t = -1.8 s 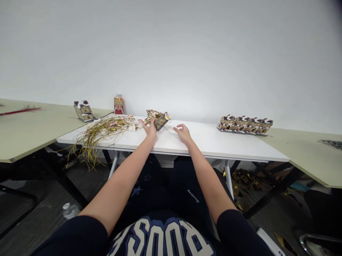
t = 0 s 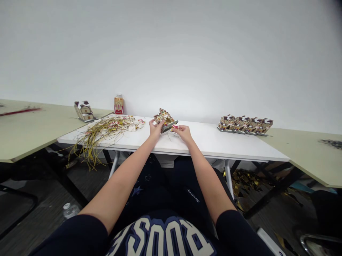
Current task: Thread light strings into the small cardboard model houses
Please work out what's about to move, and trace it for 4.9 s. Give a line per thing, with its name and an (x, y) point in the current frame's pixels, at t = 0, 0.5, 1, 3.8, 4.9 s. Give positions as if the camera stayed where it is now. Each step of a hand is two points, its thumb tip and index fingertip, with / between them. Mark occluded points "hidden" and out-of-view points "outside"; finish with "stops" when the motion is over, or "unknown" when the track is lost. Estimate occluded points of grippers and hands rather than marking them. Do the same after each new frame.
left hand: (164, 120)/(156, 119) (167, 124)/(158, 115) (169, 126)/(162, 115) unknown
right hand: (171, 129)/(174, 131) (170, 131)/(169, 132) (171, 129)/(175, 132) (194, 121)/(197, 122) (225, 119)/(223, 120)

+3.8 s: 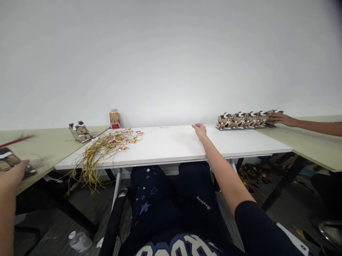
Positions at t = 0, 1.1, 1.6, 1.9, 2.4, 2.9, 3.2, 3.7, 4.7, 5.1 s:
small cardboard model house: (224, 122) (221, 122) (191, 126) (168, 131) stops
thin wire light string: hidden hidden hidden hidden (134, 140) (176, 138) (179, 135) (191, 142) (198, 143) (199, 143)
right hand: (193, 125)/(195, 125) (223, 118)/(221, 119) (186, 122)/(186, 124) (170, 134)/(171, 135) (171, 138)/(171, 136) (176, 133)/(174, 133) (185, 129)/(185, 129) (179, 133)/(179, 127) (173, 137)/(172, 138) (179, 136)/(178, 137)

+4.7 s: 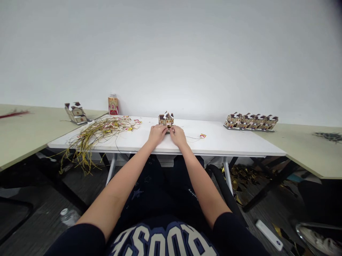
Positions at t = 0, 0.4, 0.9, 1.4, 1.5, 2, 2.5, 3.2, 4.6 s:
small cardboard model house: (166, 122) (166, 123) (166, 122) (168, 123) (168, 124) (166, 122) (166, 122) (163, 122) (155, 117)
thin wire light string: (195, 138) (196, 138) (196, 138) (195, 138) (196, 137) (196, 136) (196, 136) (196, 136) (171, 125)
left hand: (167, 129)/(167, 131) (164, 128)/(160, 122) (167, 131)/(158, 118) (169, 132)/(162, 118) (169, 132)/(162, 119) (167, 131)/(160, 121) (168, 131)/(159, 122) (166, 129)/(158, 122) (160, 124)/(149, 117)
right hand: (171, 129)/(169, 130) (177, 129)/(175, 130) (176, 129)/(175, 131) (174, 128)/(174, 129) (173, 130)/(172, 131) (170, 133)/(168, 133) (169, 135)/(169, 132) (172, 133)/(171, 129) (169, 128)/(174, 125)

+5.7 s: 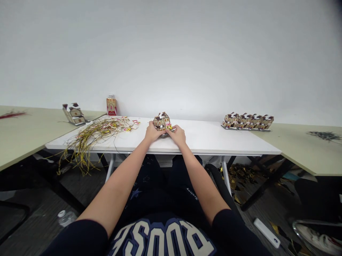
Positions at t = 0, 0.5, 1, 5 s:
small cardboard model house: (162, 123) (162, 123) (162, 124) (32, 128)
left hand: (167, 131)/(156, 123) (166, 130)/(157, 123) (166, 130)/(158, 123) (131, 129)/(125, 124)
right hand: (167, 130)/(171, 130) (166, 130)/(171, 130) (165, 132)/(171, 130) (226, 118)/(226, 120)

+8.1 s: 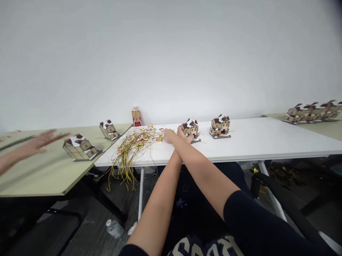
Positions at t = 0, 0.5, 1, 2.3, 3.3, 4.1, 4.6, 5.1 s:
thin wire light string: hidden (151, 128) (162, 102) (209, 152) (211, 143) (208, 123) (204, 120) (203, 127)
right hand: (165, 138)/(167, 133) (161, 132)/(159, 128) (174, 110)/(173, 102) (209, 148)/(206, 148) (211, 130)/(211, 136) (213, 113)/(213, 124) (208, 110)/(209, 120) (201, 125)/(206, 128)

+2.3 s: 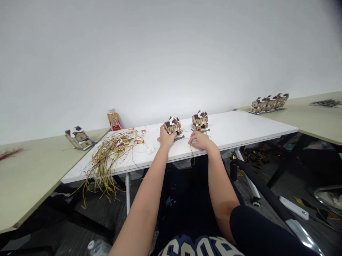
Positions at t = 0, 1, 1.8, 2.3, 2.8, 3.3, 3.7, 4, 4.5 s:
thin wire light string: (192, 148) (193, 139) (189, 120) (184, 118) (184, 125) (182, 134) (194, 135) (194, 136) (182, 135)
right hand: (192, 144)/(189, 145) (191, 127)/(192, 133) (192, 111)/(193, 121) (187, 108)/(189, 117) (183, 123)/(187, 126) (180, 134)/(178, 133) (176, 136)/(175, 131) (180, 134)/(175, 131) (180, 134)/(178, 133)

